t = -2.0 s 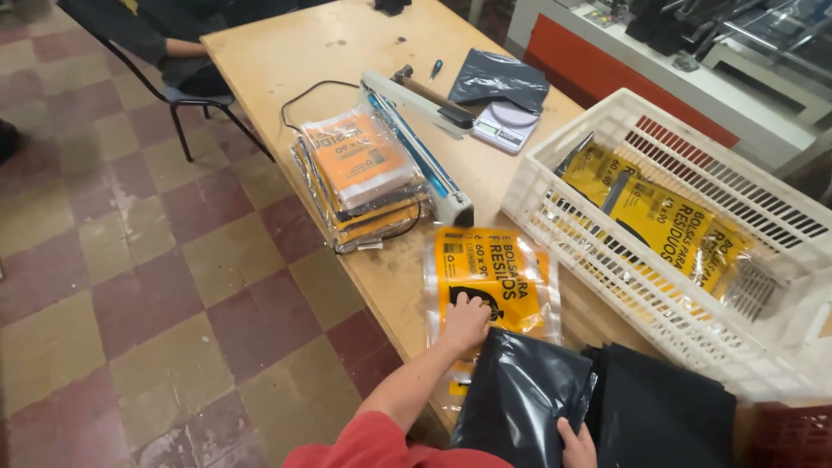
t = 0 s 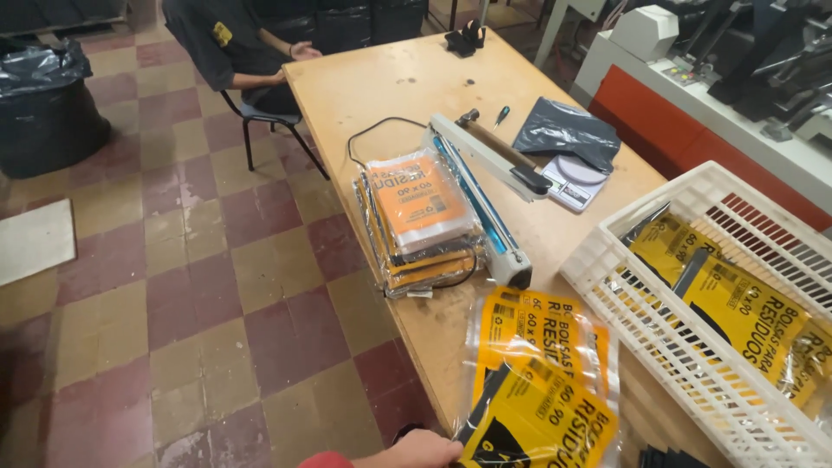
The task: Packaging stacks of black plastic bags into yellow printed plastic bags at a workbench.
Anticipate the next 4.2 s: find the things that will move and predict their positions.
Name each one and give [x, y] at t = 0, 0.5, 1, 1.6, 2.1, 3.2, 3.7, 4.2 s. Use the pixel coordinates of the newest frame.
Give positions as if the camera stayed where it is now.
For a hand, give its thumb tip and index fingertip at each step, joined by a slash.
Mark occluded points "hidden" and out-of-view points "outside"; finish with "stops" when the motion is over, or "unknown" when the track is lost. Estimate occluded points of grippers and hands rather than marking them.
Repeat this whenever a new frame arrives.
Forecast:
folded black bag stack: [501, 423] [574, 392] [687, 345] [787, 255] hidden hidden hidden hidden
yellow printed plastic bag: [539, 423] [624, 428] [673, 337] [766, 243] [706, 293] stops
folded black bag stack: outside outside outside outside outside outside [619, 461] outside
yellow printed plastic bag: [533, 331] [533, 331] [533, 331] [533, 331] [533, 331] [533, 331] [533, 331] [540, 370]
left hand: outside/[452, 461] [585, 423]/[614, 385] [669, 290]/[704, 287] [830, 192]/outside [653, 375]/[651, 380] [557, 402]/[551, 393] outside [502, 460]/[505, 443]

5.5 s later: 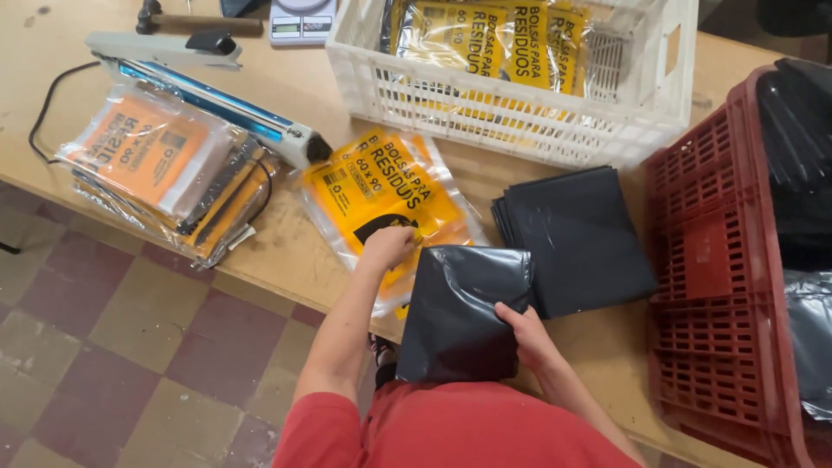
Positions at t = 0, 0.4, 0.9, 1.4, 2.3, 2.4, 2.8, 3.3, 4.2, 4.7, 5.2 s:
folded black bag stack: [462, 312] [466, 309] [458, 297] [427, 309] [437, 302] [453, 303] [458, 291] [422, 309] [411, 329] [440, 244] hidden
yellow printed plastic bag: [380, 208] [381, 204] [379, 200] [379, 200] [377, 198] [375, 196] [376, 195] [373, 198] [417, 292] [446, 236] outside
left hand: [416, 247]/[408, 249] [410, 244]/[407, 240] [412, 237]/[412, 237] [408, 243]/[404, 243] [392, 239]/[387, 238] [399, 244]/[393, 240] [413, 238]/[405, 239] [403, 242]/[404, 242] [368, 357]/[364, 361] [411, 209]/[414, 202] outside
right hand: [491, 300]/[495, 295] [494, 298]/[500, 294] [482, 284]/[487, 282] [443, 265]/[448, 247] [461, 285]/[459, 277] [485, 284]/[485, 274] [492, 274]/[493, 273] [431, 260]/[437, 251] [474, 347]/[480, 353] [518, 265]/[501, 267] [528, 284]/[542, 255]

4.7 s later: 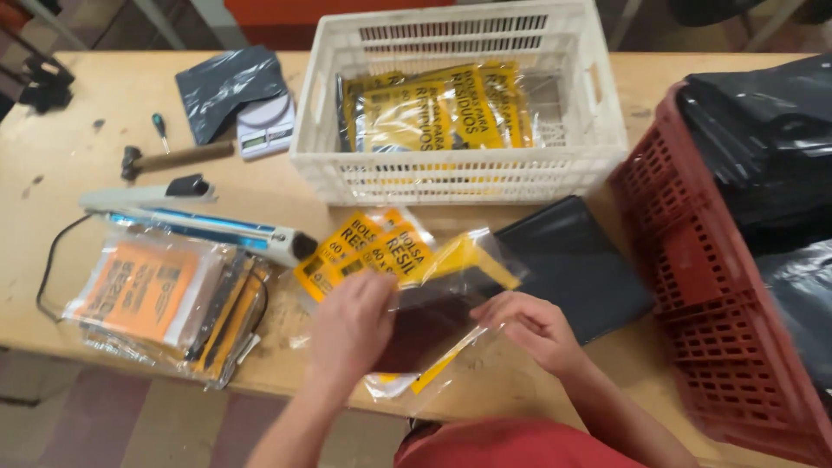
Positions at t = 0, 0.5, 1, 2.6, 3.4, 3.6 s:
yellow printed plastic bag: [435, 306] [520, 33] [493, 105] stops
folded black bag stack: [578, 266] [578, 266] [566, 270] [509, 339] [468, 332] [457, 330]
yellow printed plastic bag: [383, 257] [383, 257] [394, 294] [393, 282] [370, 283] [367, 282]
left hand: [393, 295]/[395, 288] [504, 37]/[504, 41] [427, 332]/[421, 287] [428, 323]/[421, 312] [401, 305]/[406, 304] [404, 303]/[405, 302]
right hand: [503, 329]/[489, 332] [531, 322]/[536, 292] [535, 303]/[534, 298] [546, 335]/[543, 321] unknown

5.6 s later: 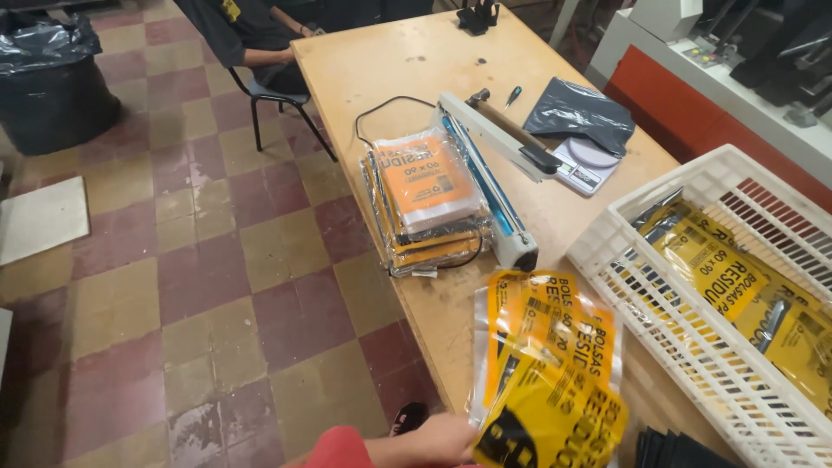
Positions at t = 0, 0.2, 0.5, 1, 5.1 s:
yellow printed plastic bag: [549, 419] [557, 417] [616, 441] [652, 397] [709, 258]
folded black bag stack: outside outside outside outside [727, 467]
yellow printed plastic bag: [553, 325] [553, 325] [553, 325] [553, 325] [541, 361]
left hand: [488, 453]/[467, 447] [483, 417]/[472, 422] [583, 441]/[602, 404] [653, 333]/[676, 330] [527, 449]/[539, 439]

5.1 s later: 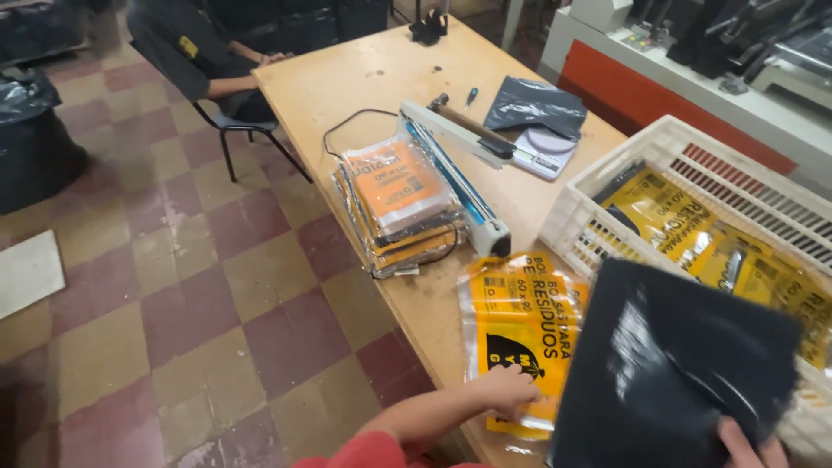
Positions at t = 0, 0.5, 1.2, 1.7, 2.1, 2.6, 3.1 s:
folded black bag stack: [670, 371] [618, 419] outside [557, 450] [550, 445] [527, 425] [514, 418]
yellow printed plastic bag: [523, 331] [527, 314] [529, 311] [532, 311] [528, 307] stops
left hand: [521, 416]/[531, 405] [535, 379]/[531, 374] [530, 367]/[531, 369] [538, 362]/[532, 360] [535, 355]/[530, 355] [527, 360]/[530, 357] [535, 368]/[542, 367]

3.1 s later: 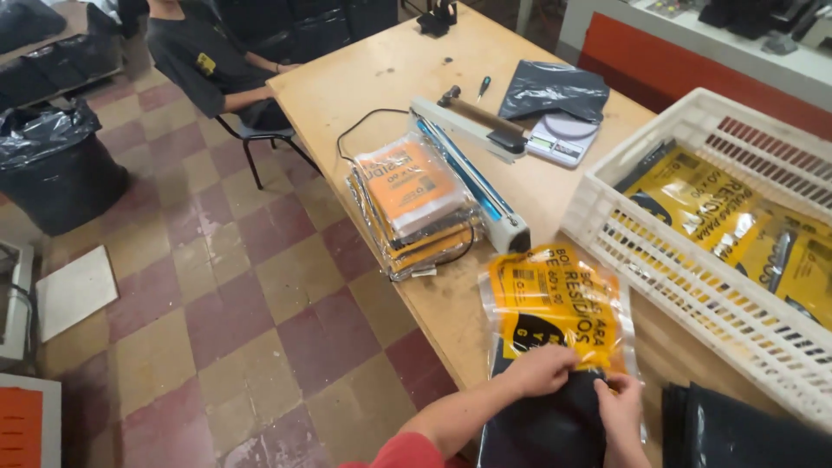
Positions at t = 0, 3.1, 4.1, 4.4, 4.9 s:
yellow printed plastic bag: [553, 312] [570, 398] outside [755, 241] [755, 241]
folded black bag stack: [747, 436] [747, 436] [747, 436] [747, 436] outside
left hand: [566, 373]/[573, 371] [501, 384]/[501, 382] outside [690, 383]/[680, 376] [615, 381]/[607, 407]

